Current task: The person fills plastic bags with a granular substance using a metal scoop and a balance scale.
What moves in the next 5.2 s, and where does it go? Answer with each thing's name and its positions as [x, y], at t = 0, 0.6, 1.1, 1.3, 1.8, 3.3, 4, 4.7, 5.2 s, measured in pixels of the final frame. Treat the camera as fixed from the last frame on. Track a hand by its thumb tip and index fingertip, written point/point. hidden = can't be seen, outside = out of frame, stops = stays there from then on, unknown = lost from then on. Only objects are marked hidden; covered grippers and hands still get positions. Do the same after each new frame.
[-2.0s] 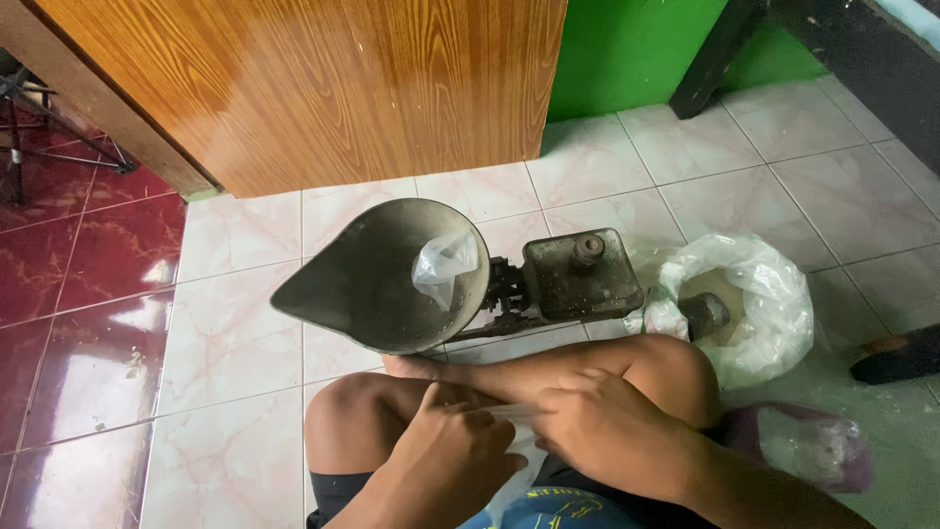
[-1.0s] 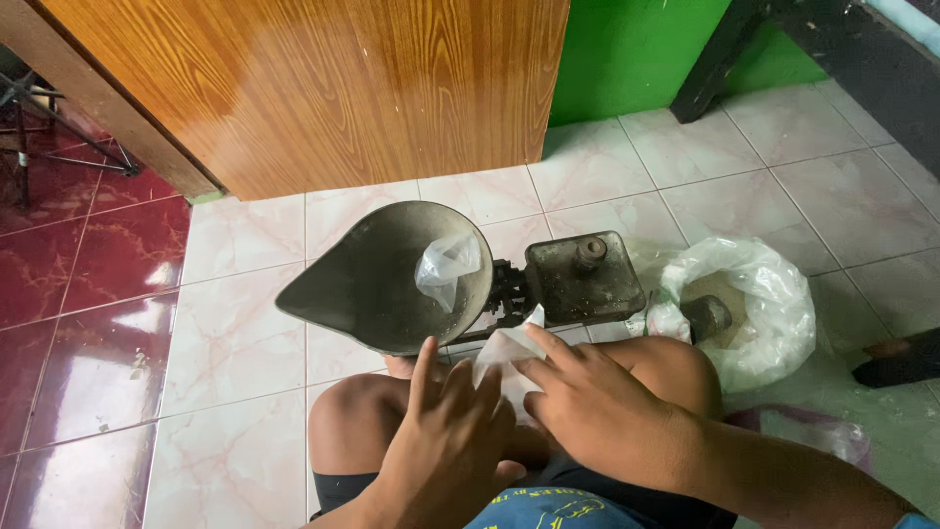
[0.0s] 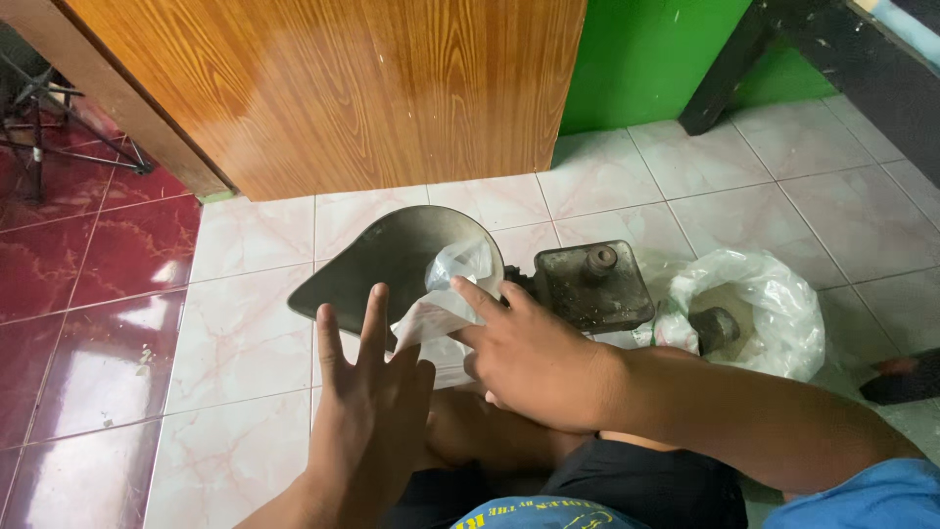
small clear plastic bag: [435, 323] [386, 275] [400, 269] [394, 272] stops
small clear plastic bag: hidden hidden hidden hidden hidden [834, 442] [828, 412] [604, 373] [557, 353]
left hand: [420, 399]/[411, 383] [388, 318]/[386, 313] [409, 292]/[395, 276] [397, 303]/[385, 274] [491, 401]/[492, 395] [502, 437]/[496, 426] [504, 439]/[498, 426] [523, 373]/[551, 351] [495, 351]/[494, 344]
right hand: [486, 392]/[479, 364] [580, 364]/[543, 314] [623, 380]/[609, 363] [623, 377]/[608, 361] [704, 381]/[701, 364] [828, 427]/[841, 453] [873, 399]/[866, 409] [657, 349]/[634, 338] [622, 325]/[618, 325]

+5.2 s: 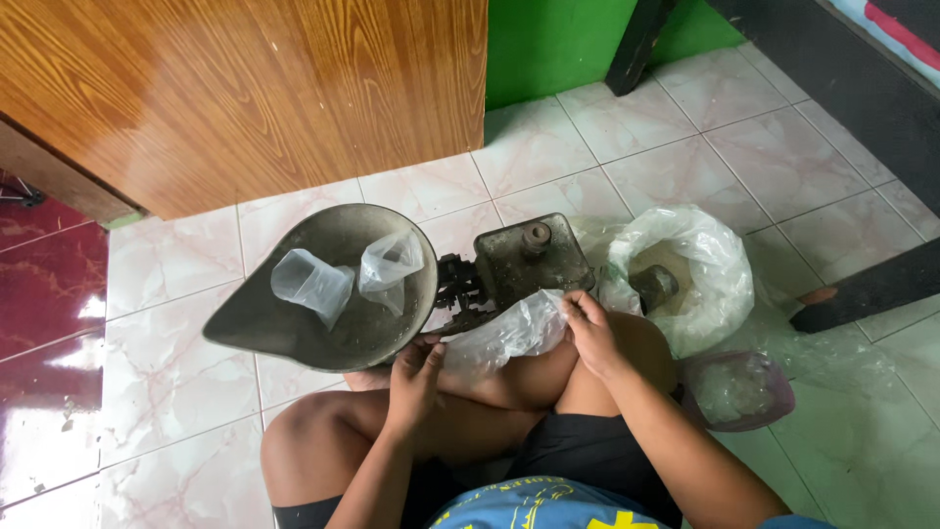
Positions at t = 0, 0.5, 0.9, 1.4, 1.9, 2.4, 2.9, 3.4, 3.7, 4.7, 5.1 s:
small clear plastic bag: [504, 336] [512, 341] [508, 339] [510, 348] [517, 323] [520, 320] [513, 333] [464, 356] [477, 360] [489, 374] [484, 367]
left hand: [439, 346]/[439, 338] [465, 369]/[457, 343] [434, 342]/[440, 349] [433, 343]/[435, 337] [444, 347]/[445, 351] [452, 365]/[444, 350] [438, 357]/[436, 342] [485, 386]/[477, 380] [501, 393]/[489, 361] [482, 395]/[478, 385] [473, 383]/[468, 374]
right hand: [564, 298]/[561, 298] [576, 295]/[573, 292] [572, 299]/[570, 295] [567, 302]/[563, 299] [582, 296]/[578, 297] [593, 289]/[590, 290] [579, 292]/[574, 295] [499, 375]/[502, 378] [502, 368]/[508, 367] [493, 350]/[492, 346] [508, 362]/[511, 358]

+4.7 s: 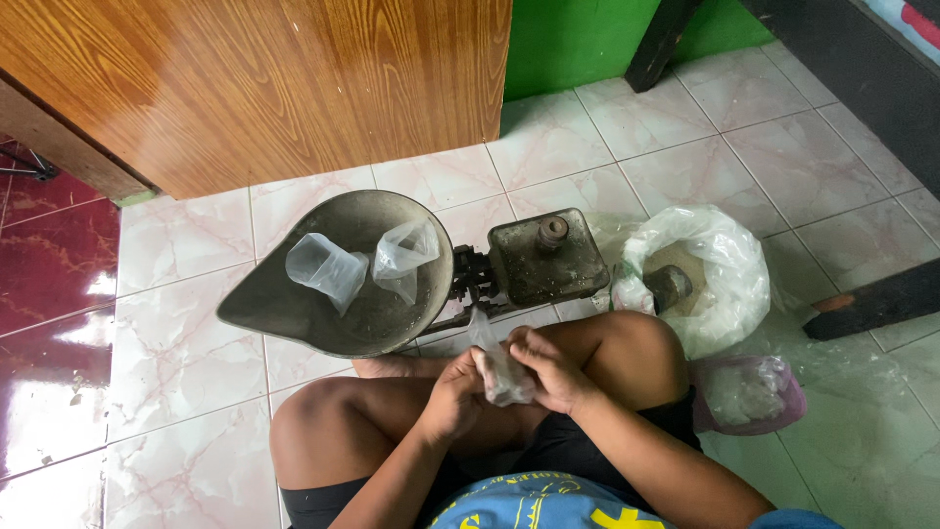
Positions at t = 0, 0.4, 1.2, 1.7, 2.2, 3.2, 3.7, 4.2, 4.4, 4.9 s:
small clear plastic bag: [499, 364] [493, 357] [498, 348] [492, 337] [484, 346] [504, 339] stops
left hand: [491, 385]/[488, 375] [481, 373]/[477, 364] [498, 372]/[478, 344] [466, 352]/[468, 344] [461, 342]/[464, 353] [484, 360]/[464, 373] [455, 342]/[460, 344] [463, 332]/[477, 346] [458, 335]/[474, 340] [490, 347]/[485, 351]
right hand: [504, 341]/[503, 337] [518, 353]/[521, 350] [520, 334]/[515, 321] [507, 342]/[517, 332] [544, 315]/[544, 303] [528, 334]/[534, 310] [544, 329]/[550, 304] [545, 329]/[538, 329] [548, 308]/[543, 328] [554, 309]/[545, 326]

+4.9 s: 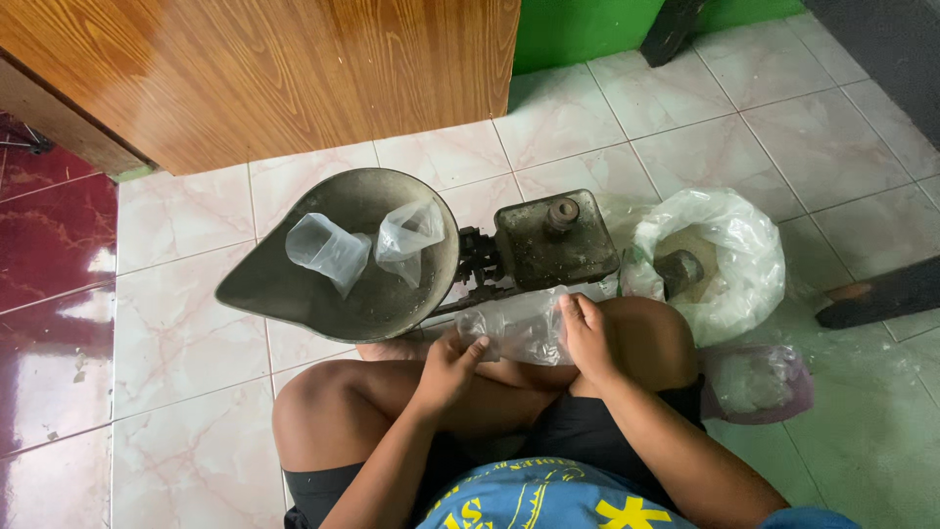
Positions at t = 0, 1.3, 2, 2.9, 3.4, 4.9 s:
small clear plastic bag: [515, 328] [508, 304] [496, 316] [539, 320] [518, 327] [508, 324]
left hand: [498, 335]/[492, 339] [490, 357]/[472, 350] [479, 362]/[466, 351] [510, 366]/[527, 355] [466, 327]/[479, 334] [489, 349]/[482, 353]
right hand: [564, 296]/[554, 314] [526, 339]/[534, 326] [516, 356]/[521, 324] [569, 296]/[571, 291] [525, 340]/[529, 325] [552, 312]/[555, 297]

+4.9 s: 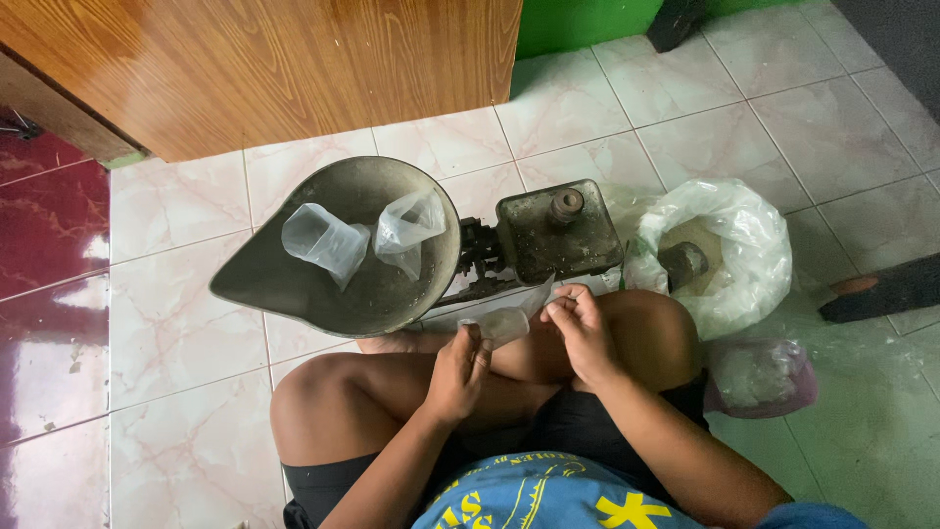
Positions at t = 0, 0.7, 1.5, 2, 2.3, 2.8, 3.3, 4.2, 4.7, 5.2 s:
small clear plastic bag: [508, 317] [507, 319] [512, 325] [520, 318] [507, 302] [504, 296] [513, 306] [496, 322] [497, 347] [500, 385]
left hand: [488, 344]/[481, 347] [496, 357]/[491, 347] [492, 333]/[491, 321] [492, 342]/[480, 315] [476, 326]/[459, 297] [471, 333]/[454, 304] [498, 344]/[472, 305] [499, 362]/[500, 352] [505, 394]/[505, 402] [475, 408]/[477, 426]
right hand: [552, 305]/[556, 290] [547, 317]/[548, 300] [549, 296]/[545, 300] [566, 283]/[566, 279] [556, 308]/[564, 284] [585, 296]/[592, 285] [527, 346]/[531, 328] [539, 338]/[542, 322] [528, 381]/[523, 373] [534, 392]/[527, 396]

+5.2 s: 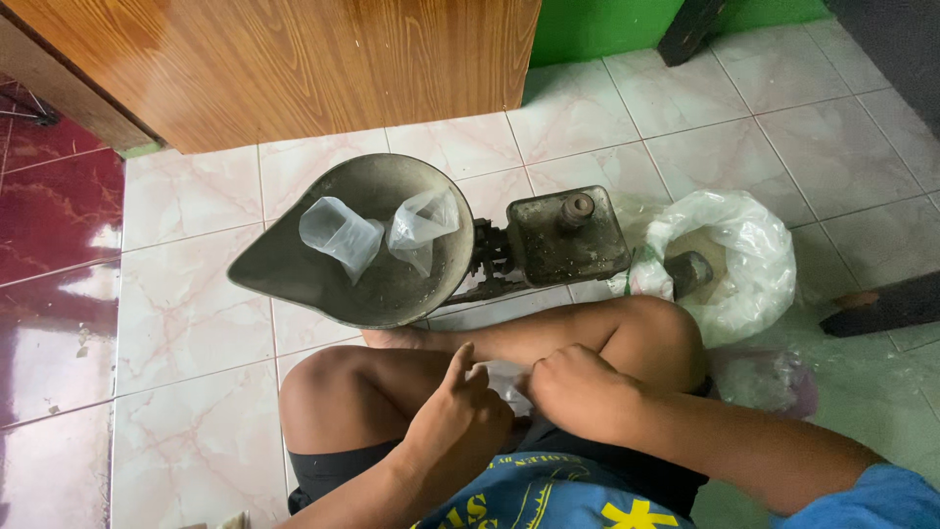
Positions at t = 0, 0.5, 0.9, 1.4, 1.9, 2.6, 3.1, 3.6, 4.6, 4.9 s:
small clear plastic bag: [507, 385] [486, 339] [491, 333] [394, 255] [399, 277] [401, 276] [394, 282] stops
metal scoop cup: [687, 272] [687, 272] [687, 272] [687, 272] [687, 272] [687, 272] [687, 272] [688, 272] [695, 269] [705, 241]
left hand: [486, 404]/[486, 422] [465, 380]/[458, 378] [470, 392]/[467, 401] [367, 322]/[361, 322] [390, 329]/[390, 318] [434, 318]/[407, 290] [484, 382]/[479, 376] [490, 392]/[477, 381] [484, 391]/[479, 376] [481, 391]/[468, 383]
right hand: [542, 393]/[535, 397] [522, 389]/[531, 390] [530, 379]/[523, 375] [435, 293]/[436, 271] [480, 286]/[465, 277] [610, 328]/[606, 324] [605, 281]/[599, 273] [705, 287]/[712, 260] [687, 285]/[723, 255] [684, 258]/[739, 236]

